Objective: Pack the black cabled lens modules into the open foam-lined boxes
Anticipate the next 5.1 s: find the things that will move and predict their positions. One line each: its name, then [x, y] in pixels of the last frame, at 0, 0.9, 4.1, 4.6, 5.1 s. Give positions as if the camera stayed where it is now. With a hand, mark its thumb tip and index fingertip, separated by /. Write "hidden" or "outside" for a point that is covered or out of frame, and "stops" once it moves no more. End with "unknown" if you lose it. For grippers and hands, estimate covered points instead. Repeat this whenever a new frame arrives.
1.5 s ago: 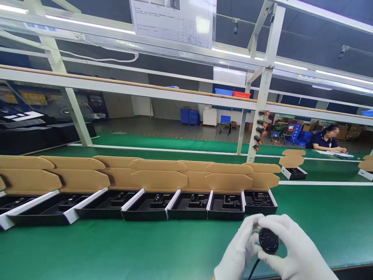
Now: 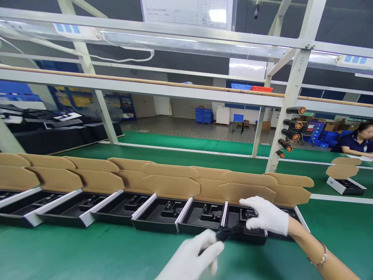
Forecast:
black cabled lens module: [245, 217] [249, 220] [283, 212] stops
left hand: [220, 244]/[210, 264] [246, 230]/[246, 223] unknown
right hand: [244, 228]/[239, 205] [254, 230]/[257, 225] unknown

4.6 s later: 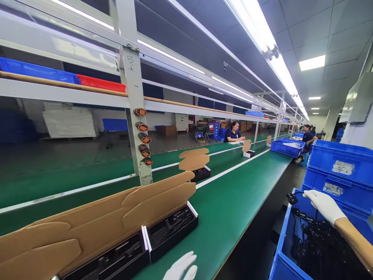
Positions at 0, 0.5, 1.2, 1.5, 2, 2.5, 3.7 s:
black cabled lens module: [293, 199] [308, 173] [308, 182] [310, 195] [324, 213] [217, 231] outside
right hand: [307, 194]/[304, 199] [322, 169]/[317, 174] [318, 174]/[315, 179] [324, 188]/[321, 192] [326, 206]/[324, 210] [238, 223]/[237, 236] [102, 279]/[114, 263]

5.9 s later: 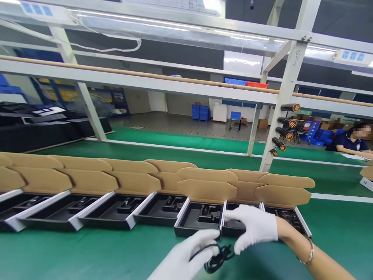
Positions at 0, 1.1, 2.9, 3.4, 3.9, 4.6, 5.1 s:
black cabled lens module: [224, 249] [250, 217] hidden [269, 214] stops
black cabled lens module: hidden hidden hidden hidden hidden [237, 219] [246, 220]
left hand: [220, 244]/[224, 233] [250, 224]/[249, 222] unknown
right hand: [236, 238]/[230, 226] [253, 225]/[253, 219] unknown

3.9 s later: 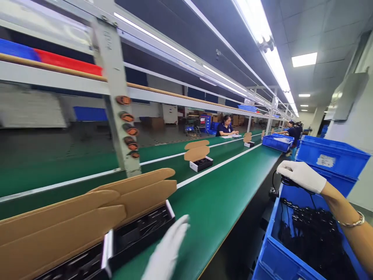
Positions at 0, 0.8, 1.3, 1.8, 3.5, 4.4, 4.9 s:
black cabled lens module: [280, 184] outside outside outside outside outside outside
open foam-lined box: [140, 220] [140, 220] [140, 220] [140, 220] [140, 220] [140, 220] [131, 225]
open foam-lined box: [64, 249] [64, 249] [64, 249] [64, 249] [64, 249] [64, 249] outside
right hand: [278, 169]/[280, 177] [132, 163]/[139, 155] [103, 203]/[110, 201] outside outside outside [129, 254]/[137, 247]

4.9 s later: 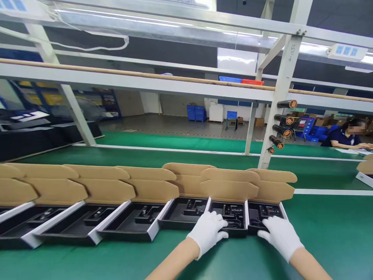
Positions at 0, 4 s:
open foam-lined box: [228, 208] [294, 193]
left hand: [228, 236]/[226, 228] outside

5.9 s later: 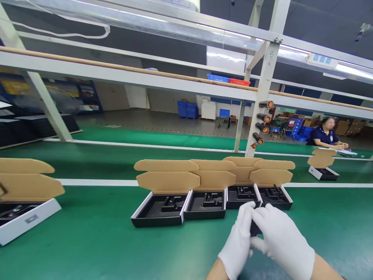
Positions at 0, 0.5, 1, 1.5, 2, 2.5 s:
black cabled lens module: [255, 226] [264, 231] [265, 188] [244, 194] [246, 181] [247, 193]
left hand: [249, 208]/[255, 207] [256, 223]/[258, 218] [240, 233]/[255, 259] unknown
right hand: [254, 232]/[247, 221] [266, 239]/[252, 216] [265, 193]/[263, 181] [249, 190]/[248, 189] [243, 182]/[243, 179] [249, 198]/[251, 196]

